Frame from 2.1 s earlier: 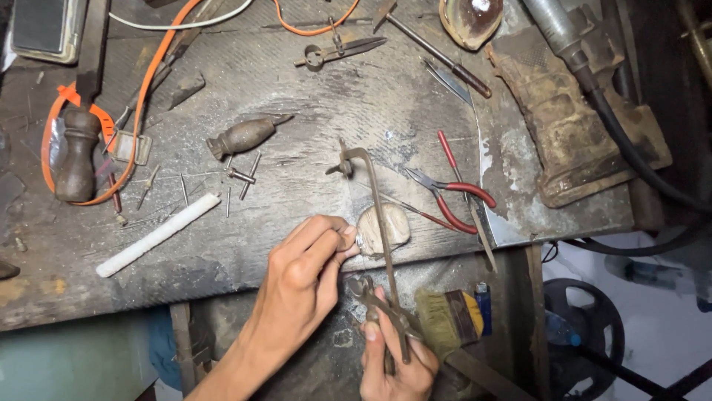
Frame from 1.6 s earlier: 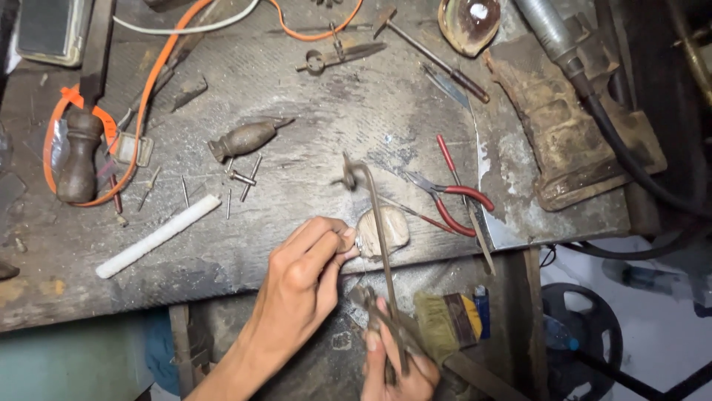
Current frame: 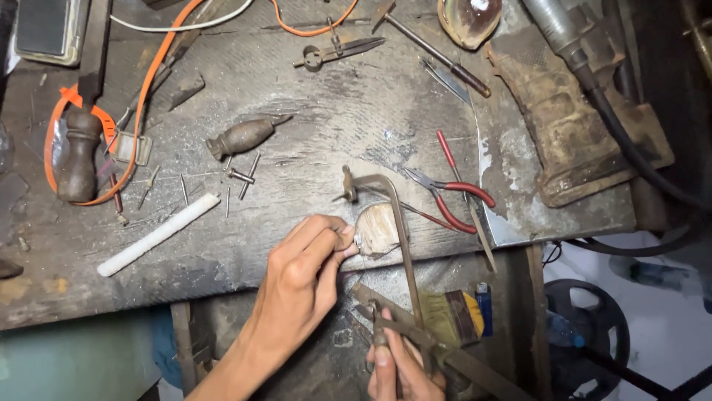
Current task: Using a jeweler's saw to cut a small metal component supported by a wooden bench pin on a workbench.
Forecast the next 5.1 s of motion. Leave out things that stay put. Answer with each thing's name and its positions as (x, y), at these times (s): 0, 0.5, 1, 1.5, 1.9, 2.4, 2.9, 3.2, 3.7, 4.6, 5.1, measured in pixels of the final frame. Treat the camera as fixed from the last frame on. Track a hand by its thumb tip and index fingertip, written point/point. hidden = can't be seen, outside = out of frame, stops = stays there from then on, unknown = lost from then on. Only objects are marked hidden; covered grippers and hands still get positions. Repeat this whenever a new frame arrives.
jeweler's saw with wooden handle: (409, 272) (409, 274) (408, 275) (412, 276) (415, 284) (413, 283) (408, 285) (409, 285) (405, 287) (395, 285) (397, 281)
right hand: (384, 353)/(383, 320) (385, 353)/(384, 326) (387, 351)/(382, 330) (391, 358)/(389, 332) (394, 365)/(391, 331) (395, 362)/(393, 327) (393, 361)/(391, 326) (397, 360)/(391, 326) (396, 361)/(391, 333) (392, 348)/(388, 324) (391, 346)/(390, 322)

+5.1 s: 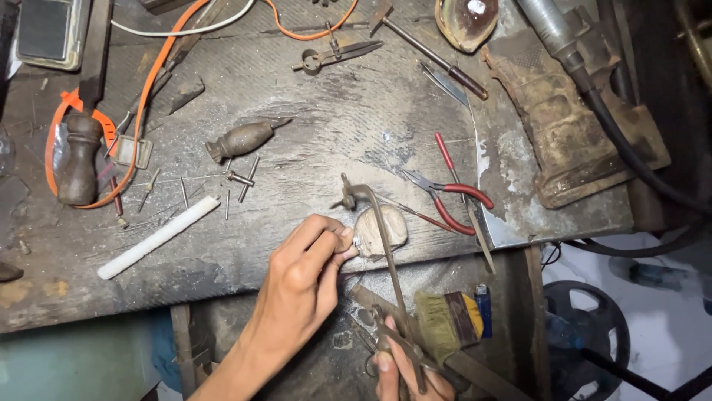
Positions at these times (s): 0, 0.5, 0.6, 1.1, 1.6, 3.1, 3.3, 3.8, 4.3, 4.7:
jeweler's saw with wooden handle: (395, 283) (390, 273) (394, 282) (390, 278) (389, 275) (390, 268) (388, 261) (387, 263) (386, 264) (388, 271)
right hand: (389, 348)/(388, 324) (381, 344)/(384, 320) (386, 348)/(386, 325) (384, 346)/(383, 324) (386, 344)/(384, 322) (383, 332)/(384, 313) (382, 330)/(383, 309) (385, 330)/(380, 313) stops

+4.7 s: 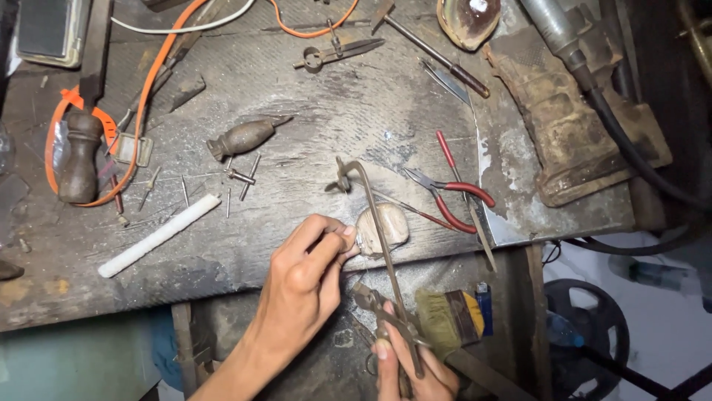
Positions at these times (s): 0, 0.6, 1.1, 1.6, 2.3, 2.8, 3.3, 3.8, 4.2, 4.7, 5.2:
jeweler's saw with wooden handle: (390, 268) (393, 261) (407, 266) (407, 270) (408, 273) (406, 272) (408, 275) (407, 275) (408, 293) (520, 231) (523, 189)
small silver ring: (358, 242) (360, 238) (361, 239) (360, 240) (359, 240) (359, 239) (359, 240) (359, 240) (360, 239) (364, 249) (394, 291)
left hand: (347, 241)/(340, 254) (347, 242)/(342, 253) (348, 241)/(342, 255) (348, 240)/(342, 255) (349, 240)/(342, 255) (348, 242)/(341, 256) (350, 242)/(340, 258) (348, 242)/(341, 257) (349, 244)/(343, 256) (354, 256)/(355, 248) (387, 296)/(389, 293)
right hand: (387, 333)/(387, 309) (386, 335)/(386, 314) (389, 345)/(390, 312) (395, 352)/(392, 323) (395, 352)/(391, 330) (392, 354)/(391, 331) (394, 355)/(390, 332) (395, 354)/(389, 326) (392, 369)/(385, 340) (419, 319)/(437, 279) (408, 294)/(428, 256)

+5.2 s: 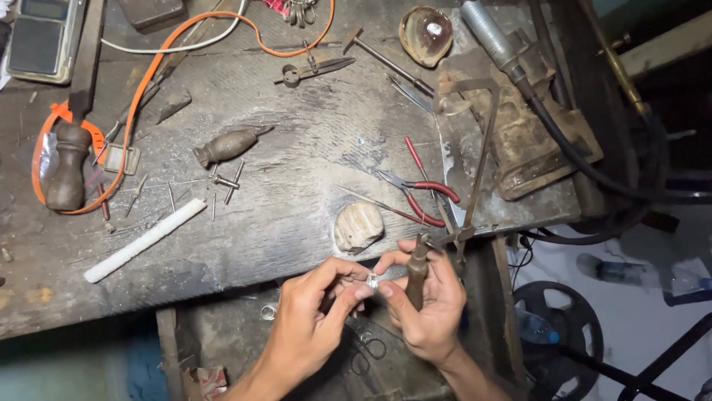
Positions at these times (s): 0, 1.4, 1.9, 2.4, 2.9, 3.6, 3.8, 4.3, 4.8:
jeweler's saw with wooden handle: (478, 184) (487, 186) (486, 187) (498, 189) (492, 190) stops
left hand: (365, 287)/(367, 284) (366, 282)/(369, 272) (367, 281)/(370, 275) (362, 282)/(376, 278) (367, 282)/(376, 270) (368, 284)/(374, 265) (365, 284)/(369, 258) stops
right hand: (384, 284)/(401, 249) (384, 284)/(406, 254) (384, 286)/(405, 256) stops

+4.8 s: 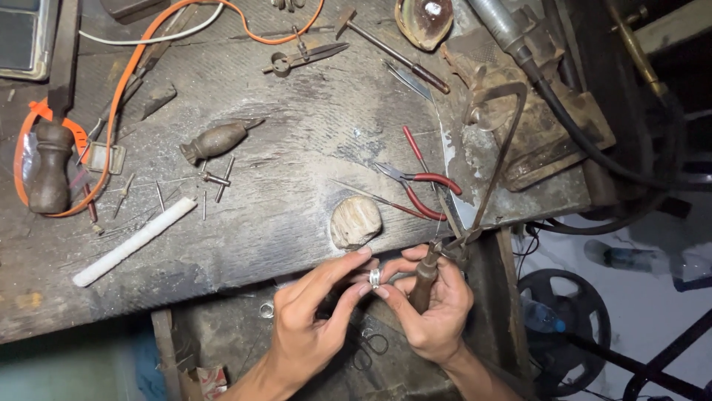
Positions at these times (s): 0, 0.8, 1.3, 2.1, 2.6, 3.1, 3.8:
jeweler's saw with wooden handle: (492, 182) (485, 180) (483, 186) (468, 230) (388, 253) (385, 249) (369, 259)
small silver ring: (375, 277) (374, 277) (375, 278) (338, 230) (364, 221) stops
left hand: (365, 284)/(364, 255) (366, 284)/(370, 263) (369, 285)/(371, 266) (350, 237)/(352, 220) (359, 230)/(359, 219) (362, 226)/(361, 219) (355, 225)/(358, 222)
right hand: (381, 286)/(407, 256) (380, 288)/(406, 257) (381, 288)/(405, 248) (413, 303)/(426, 268) (382, 319)/(370, 313) (388, 297)/(364, 308) (387, 313)/(377, 312)

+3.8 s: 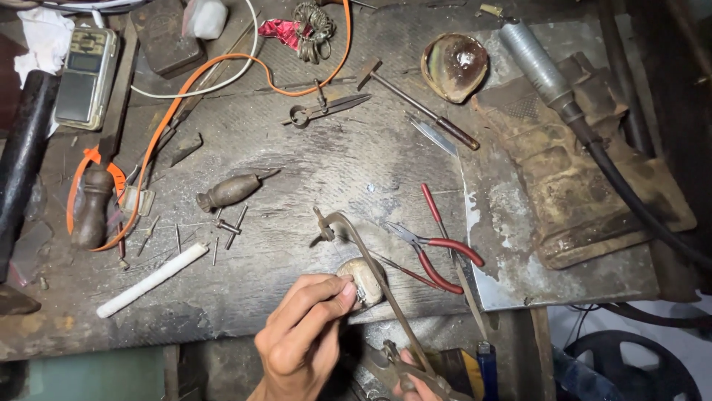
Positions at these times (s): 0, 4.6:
jeweler's saw with wooden handle: (393, 303) (423, 310)
right hand: (405, 367)/(395, 363) (408, 341)/(393, 362)

